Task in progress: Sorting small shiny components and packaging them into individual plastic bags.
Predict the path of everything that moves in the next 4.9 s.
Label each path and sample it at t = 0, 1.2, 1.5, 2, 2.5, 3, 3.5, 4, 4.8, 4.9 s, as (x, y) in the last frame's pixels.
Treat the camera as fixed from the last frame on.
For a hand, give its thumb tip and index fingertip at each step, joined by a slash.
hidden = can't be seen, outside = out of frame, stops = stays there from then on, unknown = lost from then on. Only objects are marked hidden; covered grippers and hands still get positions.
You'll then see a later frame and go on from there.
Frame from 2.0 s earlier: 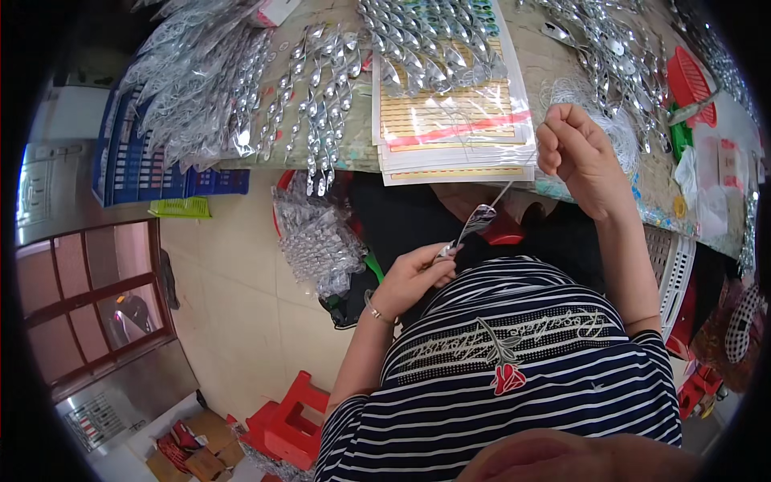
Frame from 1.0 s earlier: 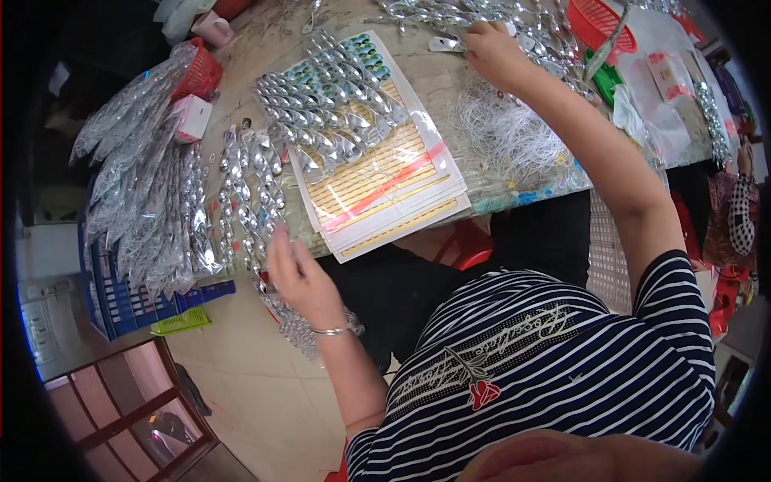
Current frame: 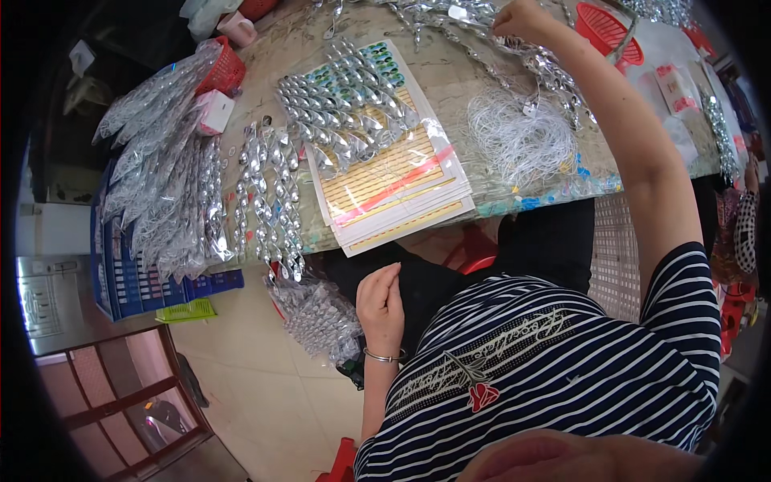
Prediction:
silver spiral rod: hidden hidden hidden hidden (434, 260) (419, 250) (390, 246) stops
white string: hidden hidden hidden hidden hidden (470, 102) (418, 226) (425, 234) (428, 245) (430, 242)
left hand: (395, 278)/(396, 268) (393, 283)/(396, 273) (392, 268)/(394, 255) (459, 259)/(431, 218) (437, 275)/(437, 262) (419, 263)/(429, 254) (418, 243)/(395, 213) (415, 240)/(412, 238) (416, 246)/(416, 244) (416, 244)/(416, 243)
right hand: (500, 32)/(501, 33) (480, 42)/(474, 32) (451, 4)/outside (464, 265)/(448, 255) (476, 109)/(477, 96) (479, 95)/(474, 94) (435, 218)/(433, 226) (437, 238)/(438, 245) (436, 250)/(430, 253) (441, 243)/(438, 249)

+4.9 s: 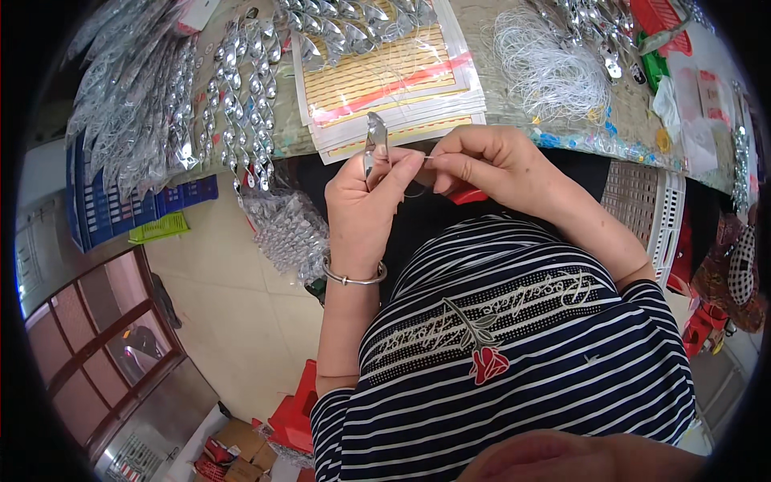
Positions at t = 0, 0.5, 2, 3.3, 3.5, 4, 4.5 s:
silver spiral rod: (373, 151) (408, 133) (420, 156) (319, 262) (325, 257) (340, 244) (341, 242)
white string: (428, 158) (438, 131) (429, 135) (436, 173) (444, 169) (446, 159) (459, 148)
left hand: (410, 158)/(411, 158) (410, 161)/(405, 125) (429, 183)/(417, 129) (398, 188)/(404, 178) (386, 198)/(393, 189) (427, 176)/(435, 168) (425, 181)/(432, 173)
right hand: (442, 162)/(436, 169) (453, 131)/(451, 142) (439, 145)/(443, 139) (479, 163)/(478, 161) (514, 136)/(517, 141) (471, 151)/(472, 149) (495, 113)/(491, 115)

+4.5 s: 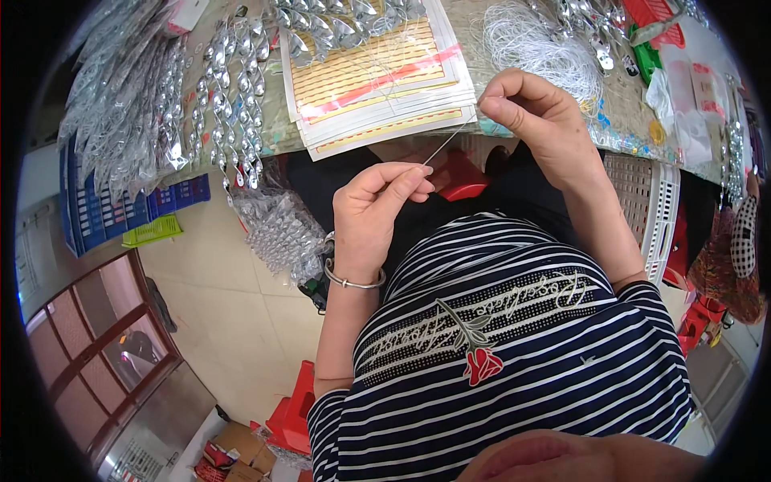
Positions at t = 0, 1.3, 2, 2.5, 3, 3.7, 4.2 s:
white string: (449, 140) (432, 150) (424, 150) (435, 168) (444, 152) (413, 144) (419, 147)
left hand: (415, 175)/(422, 167) (421, 158)/(425, 148) (409, 166)/(413, 159) (424, 176)/(426, 169) (415, 170)/(413, 159) (413, 160)/(421, 155) (417, 160)/(419, 157)
right hand: (486, 103)/(481, 106) (441, 146)/(440, 141) (456, 129)/(433, 136) (446, 160)/(436, 157) (468, 131)/(470, 141) (437, 174)/(432, 164) (442, 153)/(446, 148)

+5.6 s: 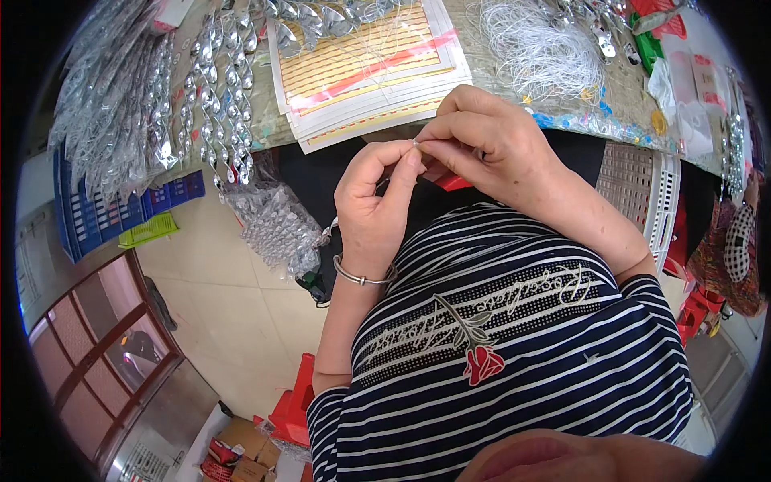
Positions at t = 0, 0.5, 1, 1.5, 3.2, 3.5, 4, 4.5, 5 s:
silver spiral rod: (330, 229) (330, 230) (327, 234) (325, 232) (208, 85) hidden hidden hidden hidden
white string: (414, 142) (416, 138) (414, 141) (432, 148) hidden hidden hidden hidden hidden
bunch of silver spiral rods: (229, 93) (229, 93) (229, 93) (229, 93) (229, 93) (223, 74) (223, 76) (222, 77) (230, 75)
left hand: (416, 159)/(416, 152) (413, 153)/(418, 148) (410, 156)/(412, 148) (421, 162)/(422, 153) (241, 111)/(231, 99) (260, 108)/(248, 88) (263, 100)/(254, 87) (267, 102)/(261, 92) (271, 99)/(249, 81)
right hand: (436, 147)/(432, 135) (429, 144)/(436, 140) (427, 147)/(424, 143) (436, 137)/(435, 142) (480, 116)/(471, 114) (470, 122)/(461, 119) (461, 135)/(452, 133) (456, 139)/(449, 137) (452, 144)/(444, 143)

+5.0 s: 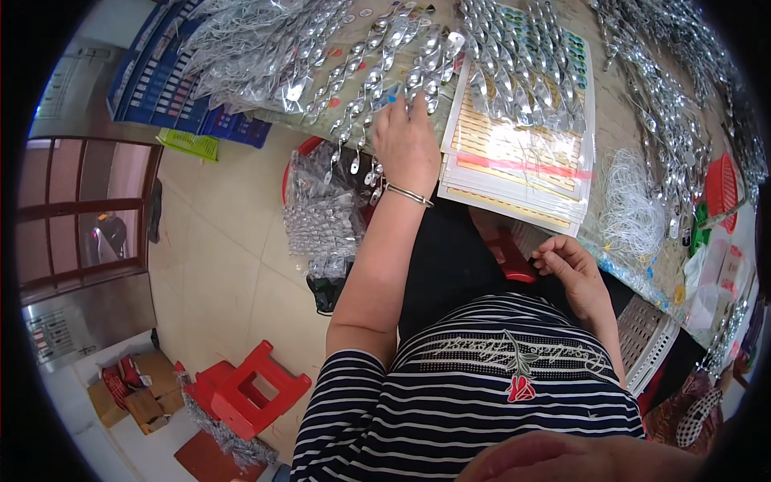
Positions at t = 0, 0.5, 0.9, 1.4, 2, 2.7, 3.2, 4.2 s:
bunch of silver spiral rods: (422, 84) (425, 94) (425, 100) (424, 98) (423, 99) (435, 101) stops
left hand: (425, 125)/(419, 96) (419, 119)/(383, 92) (410, 126)/(379, 101) (400, 127)/(376, 100) (400, 126)/(374, 99) (397, 124)/(372, 102) (445, 177)/(446, 161) (508, 258)/(521, 251)
right hand: (549, 254)/(542, 249) (541, 257)/(535, 254) (536, 255)/(530, 252) (534, 256)/(528, 253) (532, 255)/(527, 254) (534, 254)/(529, 252) (653, 149)/(654, 143) (676, 125)/(676, 116)

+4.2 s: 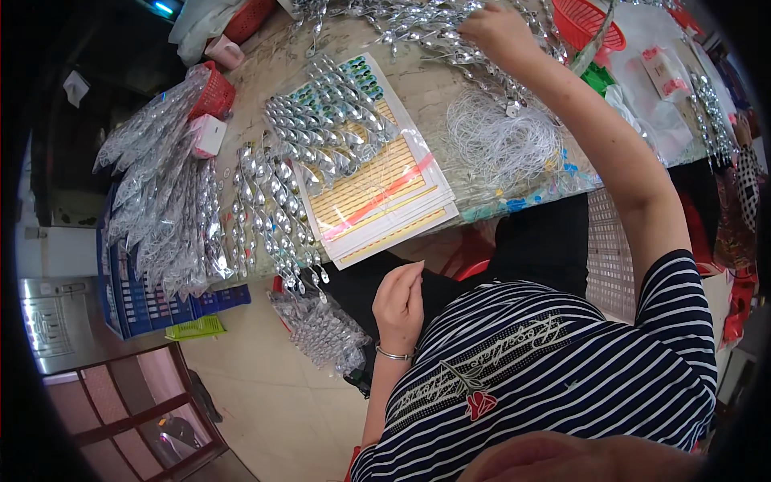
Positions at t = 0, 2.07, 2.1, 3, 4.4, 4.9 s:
silver spiral rod: hidden (419, 279) (418, 279) (375, 253) (372, 241) (361, 245)
left hand: (414, 275)/(418, 263) (429, 288)/(434, 281) (428, 287)/(433, 280) (394, 253)/(392, 238) (401, 197)/(401, 193) (395, 201)/(391, 205)
right hand: (470, 35)/(463, 28) (445, 79)/(451, 77) (446, 76)/(450, 75) (418, 51)/(422, 45) (449, 70)/(449, 71) (446, 58)/(448, 61)

